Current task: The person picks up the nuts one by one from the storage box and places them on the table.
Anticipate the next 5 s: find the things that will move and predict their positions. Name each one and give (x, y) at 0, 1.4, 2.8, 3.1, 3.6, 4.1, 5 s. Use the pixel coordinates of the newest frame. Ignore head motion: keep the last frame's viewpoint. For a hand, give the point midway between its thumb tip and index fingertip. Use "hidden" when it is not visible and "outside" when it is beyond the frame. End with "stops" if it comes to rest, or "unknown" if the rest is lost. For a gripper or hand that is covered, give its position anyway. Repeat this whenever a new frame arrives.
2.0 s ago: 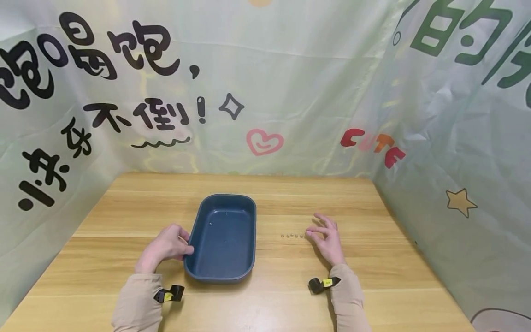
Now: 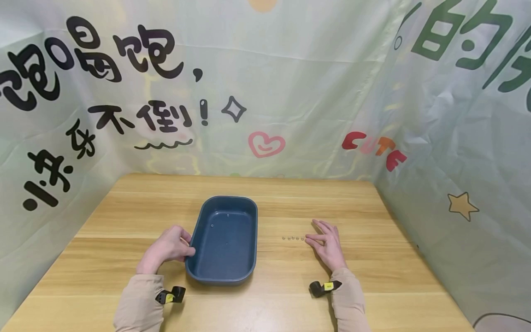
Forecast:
right hand: (311, 241) (230, 208) (225, 212) (225, 213) (226, 213) (226, 215) (231, 212)

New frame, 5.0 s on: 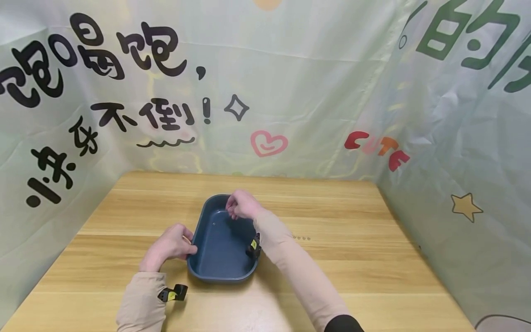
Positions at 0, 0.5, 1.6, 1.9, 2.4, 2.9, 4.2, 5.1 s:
small metal nut: (228, 210) (233, 211) (265, 218) (275, 222) (292, 222) (305, 221) (314, 237) (314, 239)
right hand: (233, 211) (237, 212) (271, 218) (281, 221) (299, 222) (312, 222) (319, 238) (318, 241)

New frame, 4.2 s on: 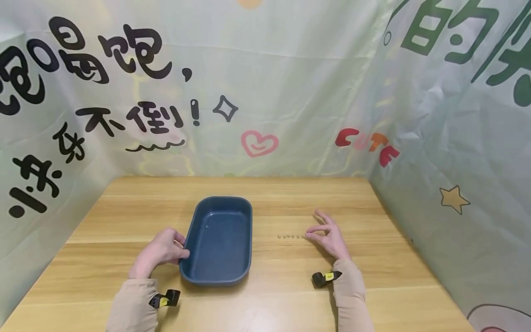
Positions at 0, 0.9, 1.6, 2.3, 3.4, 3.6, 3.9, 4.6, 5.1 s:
small metal nut: (207, 226) (207, 226) (207, 226) hidden hidden hidden (210, 217) (276, 218) (311, 227)
right hand: (312, 236) (311, 239) (283, 207) (210, 224) (204, 227) (206, 227) (216, 221) (281, 219) (318, 227)

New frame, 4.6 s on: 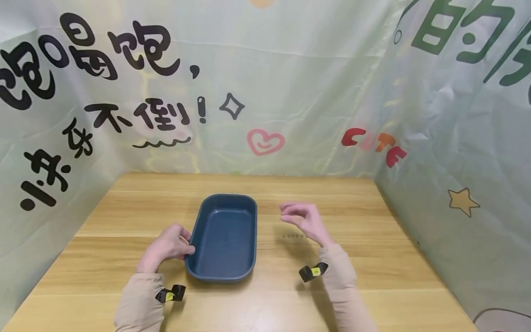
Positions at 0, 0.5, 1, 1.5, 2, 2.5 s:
small metal nut: (281, 217) (316, 226) (318, 229) (318, 235) stops
right hand: (286, 217) (324, 227) (325, 229) (325, 234) stops

